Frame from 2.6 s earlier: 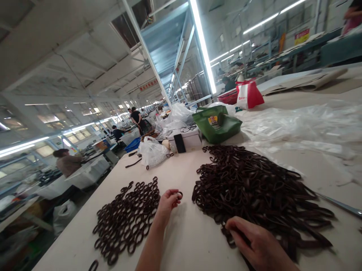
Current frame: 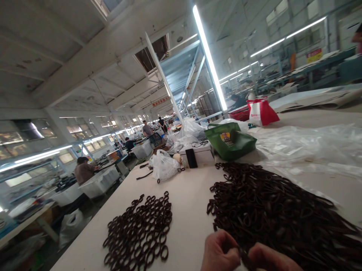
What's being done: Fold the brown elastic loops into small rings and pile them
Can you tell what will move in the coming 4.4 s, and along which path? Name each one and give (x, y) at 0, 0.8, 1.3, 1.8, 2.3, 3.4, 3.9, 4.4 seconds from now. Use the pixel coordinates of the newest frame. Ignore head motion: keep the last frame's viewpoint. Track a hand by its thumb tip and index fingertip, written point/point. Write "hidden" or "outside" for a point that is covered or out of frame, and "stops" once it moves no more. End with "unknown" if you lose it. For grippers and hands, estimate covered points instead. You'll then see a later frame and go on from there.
brown elastic loop: (242, 254) (255, 260) (237, 250) (172, 225) stops
brown elastic loop: hidden hidden hidden (215, 232) (209, 230) (185, 221) stops
brown elastic loop: hidden hidden hidden hidden hidden (222, 240) (252, 253) (248, 256)
left hand: (237, 255)/(235, 252) (248, 267)/(249, 262) (221, 241)/(222, 239) (212, 237)/(216, 231) (208, 227)/(209, 235) (222, 246)/(221, 241) (259, 265)/(246, 254) (248, 258)/(242, 255)

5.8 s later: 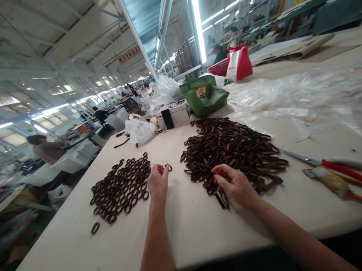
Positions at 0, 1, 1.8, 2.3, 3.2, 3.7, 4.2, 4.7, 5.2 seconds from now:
brown elastic loop: hidden (196, 176) (207, 176) (207, 178) (206, 179) (208, 181) (208, 180) (157, 165) (153, 159)
left hand: (168, 168)/(167, 170) (197, 180)/(198, 180) (211, 178)/(205, 179) (209, 178)/(204, 180) (206, 180)/(203, 182) (210, 181)/(207, 182) (205, 180)/(202, 180) (169, 167)/(167, 170) (191, 172)/(191, 175)
right hand: (215, 177)/(213, 175) (214, 178)/(210, 179) (214, 177)/(206, 171) (216, 178)/(211, 177) (215, 180)/(212, 180) (216, 185)/(216, 184) (217, 180)/(213, 180) (219, 174)/(214, 173) (218, 176)/(212, 174)

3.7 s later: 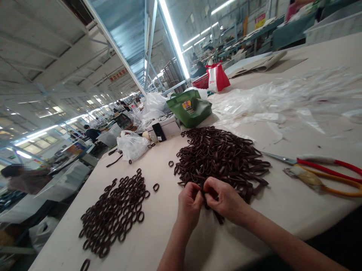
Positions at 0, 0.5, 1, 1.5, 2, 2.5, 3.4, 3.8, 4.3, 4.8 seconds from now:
brown elastic loop: (203, 192) (202, 190) (151, 181) (147, 175) stops
brown elastic loop: hidden hidden hidden (181, 182) (201, 191) (206, 190) (200, 192) (204, 190) (203, 189) (143, 188)
left hand: (202, 192)/(199, 194) (197, 191)/(195, 192) (162, 182)/(160, 186) (184, 185)/(184, 188) (202, 197)/(201, 192) (205, 199)/(206, 197) (200, 192)/(199, 192) (199, 193)/(198, 195) (198, 192)/(196, 194) (150, 185)/(148, 187)
right hand: (208, 195)/(208, 195) (208, 190)/(205, 190) (209, 184)/(205, 183) (208, 186)/(203, 185) unknown

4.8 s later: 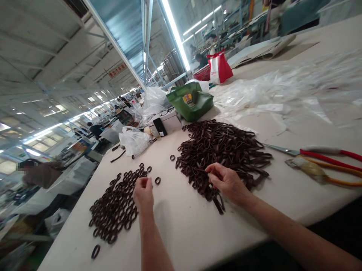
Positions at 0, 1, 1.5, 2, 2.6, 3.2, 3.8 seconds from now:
brown elastic loop: hidden (201, 184) (202, 183) (203, 183) (185, 178) (151, 184) (151, 184)
brown elastic loop: hidden hidden hidden hidden hidden (187, 180) (199, 179)
left hand: (152, 178)/(150, 181) (208, 189)/(201, 195) unknown
right hand: (209, 175)/(207, 174) (210, 185)/(199, 179) unknown

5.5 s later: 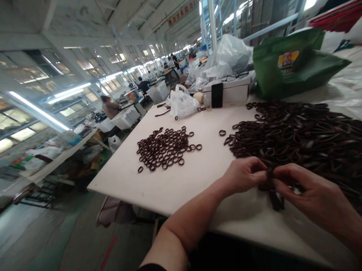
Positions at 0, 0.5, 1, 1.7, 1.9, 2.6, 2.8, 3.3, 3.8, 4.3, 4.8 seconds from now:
brown elastic loop: hidden hidden hidden hidden (275, 173) (267, 168) (268, 167) (275, 171) (283, 177) (278, 178) (270, 176)
left hand: (272, 175)/(265, 172) (267, 172)/(266, 169) (259, 172)/(263, 170) (239, 167)/(238, 162) (273, 181)/(268, 173) (259, 167)/(253, 170) (267, 168)/(259, 168) (279, 173)/(265, 170) (282, 183)/(269, 175) (273, 181)/(268, 179) (273, 175)/(266, 175)

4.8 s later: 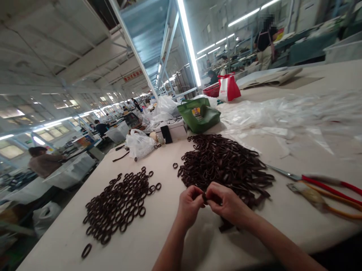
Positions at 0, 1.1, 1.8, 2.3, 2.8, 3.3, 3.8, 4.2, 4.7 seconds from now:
brown elastic loop: (205, 198) (144, 185) hidden hidden hidden hidden hidden hidden hidden
brown elastic loop: hidden hidden (199, 196) (206, 196) (199, 197) (206, 195) (205, 194) (136, 188) hidden
left hand: (206, 196)/(203, 198) (151, 183)/(148, 181) (194, 199)/(196, 199) (209, 204)/(204, 202) unknown
right hand: (211, 201)/(211, 203) (215, 188)/(213, 188) (214, 189)/(210, 189) (209, 195)/(203, 192) (204, 204)/(202, 201) (208, 194)/(207, 190) (212, 195)/(209, 192) (216, 186)/(214, 185) (215, 187)/(211, 188)

